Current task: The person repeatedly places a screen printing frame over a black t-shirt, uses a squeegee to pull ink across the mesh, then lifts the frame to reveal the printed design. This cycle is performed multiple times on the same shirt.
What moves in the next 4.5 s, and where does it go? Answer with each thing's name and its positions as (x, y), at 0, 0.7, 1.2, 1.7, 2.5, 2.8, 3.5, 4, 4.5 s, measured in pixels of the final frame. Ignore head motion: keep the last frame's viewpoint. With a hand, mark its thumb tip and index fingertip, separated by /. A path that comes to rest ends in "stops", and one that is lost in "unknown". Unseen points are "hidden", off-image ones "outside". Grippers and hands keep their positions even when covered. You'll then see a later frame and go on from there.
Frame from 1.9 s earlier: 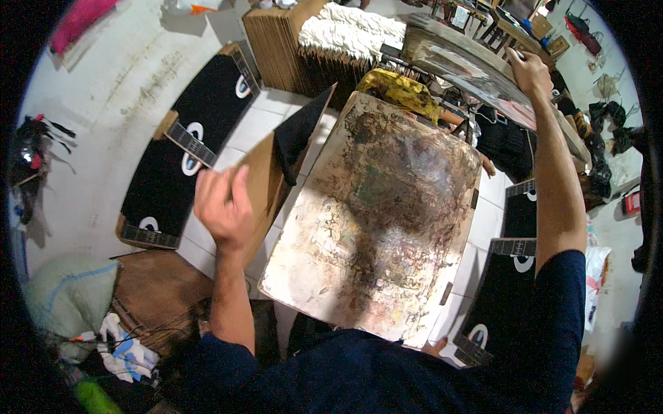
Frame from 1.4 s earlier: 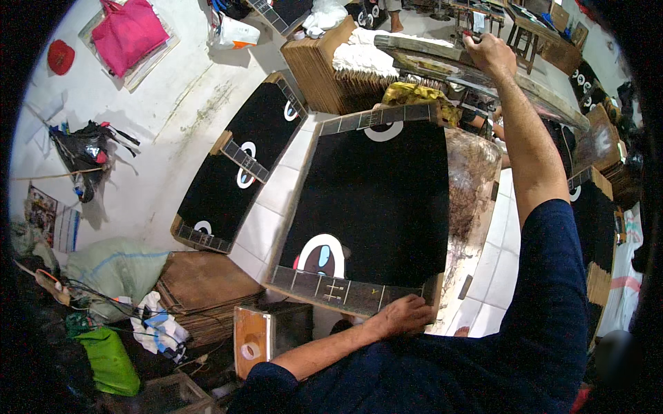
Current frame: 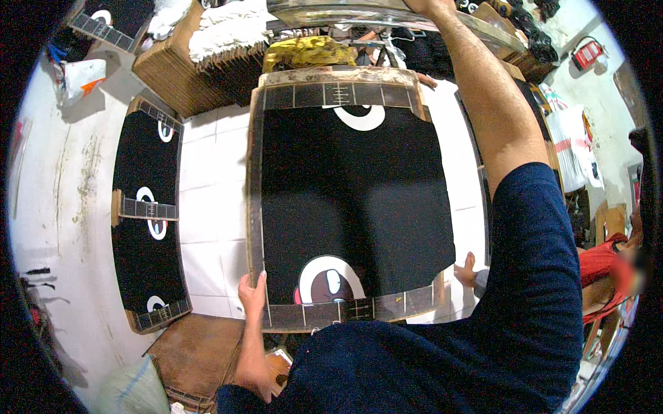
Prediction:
hinged screen printing frame: (399, 16) (394, 10) (385, 21) (384, 46) (380, 86) (370, 104) stops
small dark red-brown squeegee: hidden hidden hidden hidden (388, 110) (377, 124) (373, 103) (373, 112) (382, 135)
left hand: (262, 273)/(255, 273) (272, 272)/(249, 265) (270, 267)/(243, 257) (270, 266)/(244, 264) (271, 112)/(296, 104) (317, 159)/(280, 151) (329, 174)/(292, 150) stops
right hand: outside outside outside outside (377, 110)/(387, 106) (371, 132)/(374, 125) (379, 109)/(379, 105) (382, 119)/(380, 111) (389, 156)/(386, 134)

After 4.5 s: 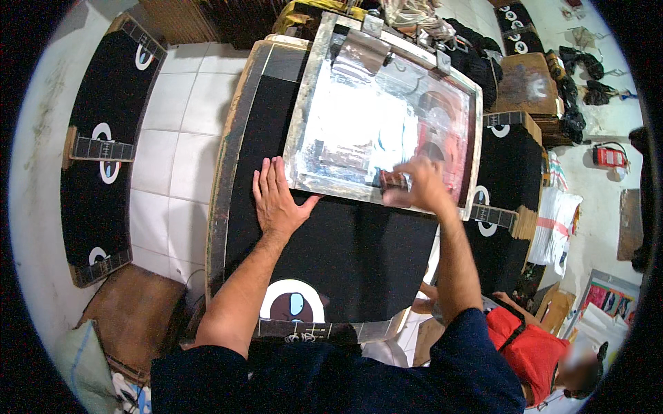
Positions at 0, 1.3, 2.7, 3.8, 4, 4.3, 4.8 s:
small dark red-brown squeegee: (394, 181) (398, 188) (398, 188) (398, 188) (398, 188) (398, 188) (406, 146)
wide grey squeegee: (362, 54) (357, 66) (356, 106) (361, 102) (361, 46) (365, 53) (365, 53)
left hand: (315, 195)/(278, 157) (321, 197)/(281, 158) (317, 193)/(284, 155) (302, 184)/(276, 155) (299, 183)/(275, 156) (299, 182)/(275, 156) (293, 184)/(270, 153)
right hand: (389, 201)/(395, 171) (367, 76)/(365, 62) (365, 114)/(366, 98) (364, 112)/(370, 93) (365, 62)/(373, 39) (391, 69)/(397, 52) (407, 156)/(413, 143)

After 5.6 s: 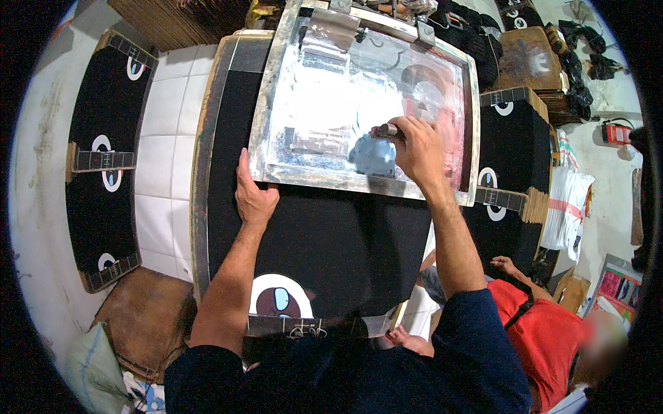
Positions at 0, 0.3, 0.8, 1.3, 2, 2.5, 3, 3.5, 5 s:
hinged screen printing frame: (369, 101) (367, 101) (365, 99) (368, 101) (400, 59) outside outside outside (471, 3)
black printed t-shirt on board: hidden hidden hidden hidden hidden hidden (233, 208) (204, 197) (264, 182)
small dark red-brown squeegee: (387, 131) (386, 142) (383, 118) (380, 121) (475, 86) outside hidden hidden outside
left hand: (271, 174)/(242, 148) (272, 175)/(242, 149) (272, 176)/(243, 149) (271, 175)/(244, 147) (297, 106)/(200, 31) (220, 245)/(225, 247) (238, 282)/(231, 274) (185, 264)/(183, 264) (177, 270)/(182, 273)
right hand: (396, 142)/(390, 130) (394, 146)/(389, 134) (384, 127)/(385, 112) (387, 126)/(386, 115) (460, 73)/(479, 74) outside (572, 6)/outside outside outside

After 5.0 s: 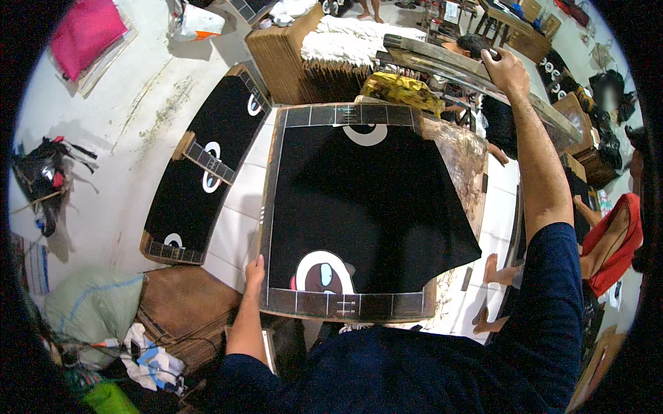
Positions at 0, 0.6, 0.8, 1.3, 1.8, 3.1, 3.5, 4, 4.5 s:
black printed t-shirt on board: (357, 207) (415, 226) (394, 226) (395, 227) (393, 223) (392, 226) (396, 221) stops
left hand: (261, 253)/(261, 261) (294, 243)/(296, 258) (283, 247)/(284, 260) (301, 263)/(286, 257) (298, 259)/(280, 240) (301, 252)/(281, 242) (429, 151)/(422, 128) (435, 144)/(428, 127) (431, 137)/(428, 127)
right hand: (482, 52)/(497, 49) (484, 54)/(491, 51) (488, 55)/(495, 55) (489, 41)/(499, 44) (490, 26)/(499, 30) (490, 23)/(506, 36) (488, 9)/(503, 17) unknown

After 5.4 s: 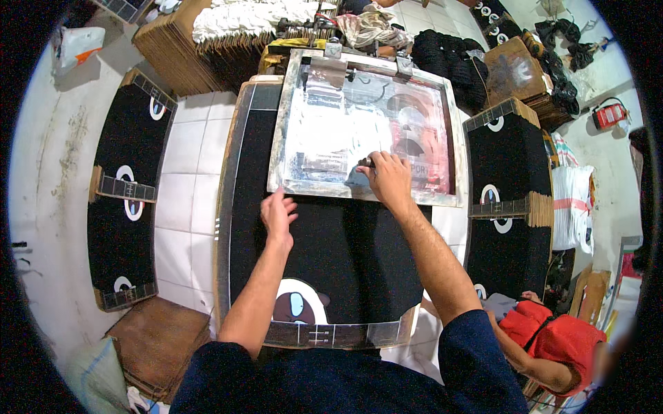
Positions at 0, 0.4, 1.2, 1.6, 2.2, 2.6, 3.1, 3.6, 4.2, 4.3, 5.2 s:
small dark red-brown squeegee: (368, 164) (368, 101) (370, 136) (372, 174) (377, 185) stops
wide grey squeegee: (326, 73) (326, 73) (326, 73) (326, 73) (326, 76) (319, 95) (325, 80) (315, 131) (323, 116) (324, 119) (329, 95)
left hand: (281, 185)/(281, 193) (303, 201)/(266, 170) (305, 203)/(268, 171) (306, 201)/(269, 169) (307, 205)/(270, 172) (310, 203)/(272, 172) (312, 203)/(273, 171) (307, 199)/(272, 166) (310, 201)/(279, 169) stops
right hand: (362, 171)/(372, 163) (375, 106)/(371, 98) (378, 141)/(377, 134) (381, 181)/(381, 173) (334, 85)/(332, 57) (329, 100)/(334, 89) (341, 89)/(340, 75) (341, 140)/(335, 129) (340, 126)/(341, 109) (340, 129)/(341, 111) (339, 107)/(346, 88)

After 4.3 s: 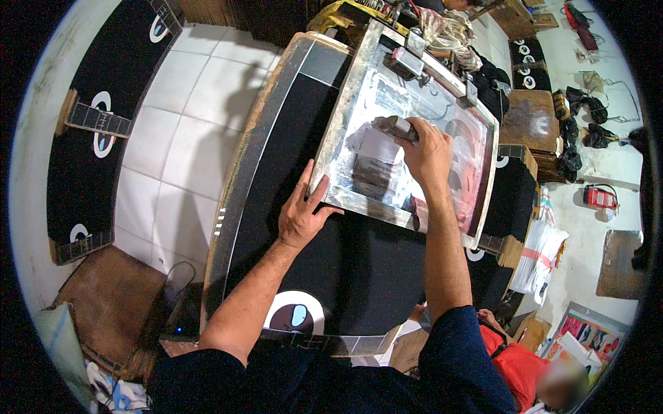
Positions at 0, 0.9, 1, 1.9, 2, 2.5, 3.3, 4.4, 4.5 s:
hinged screen printing frame: (410, 132) (410, 132) (410, 133) (415, 138) (417, 141) (411, 142) (408, 145) (468, 110) (488, 103)
small dark red-brown squeegee: (421, 214) (421, 214) (421, 214) (421, 214) (419, 213) (423, 162) (427, 125) (532, 174) (562, 149)
wide grey squeegee: (398, 128) (403, 97) (388, 135) (408, 72) (408, 72) (408, 72) (408, 72) hidden hidden
left hand: (342, 210)/(327, 172) (341, 209)/(323, 170) (343, 209)/(326, 171) (337, 206)/(315, 167) (335, 206)/(312, 166) (317, 196)/(299, 162) (313, 196)/(301, 164) (418, 142)/(383, 40) (437, 123)/(406, 7)
right hand: (400, 140)/(409, 122) (401, 111)/(415, 94) (393, 146)/(402, 131) (419, 198)/(428, 170) (411, 227)/(418, 201) (422, 166)/(419, 160) (423, 132)/(429, 120) (520, 161)/(530, 162) (554, 137)/(557, 138)

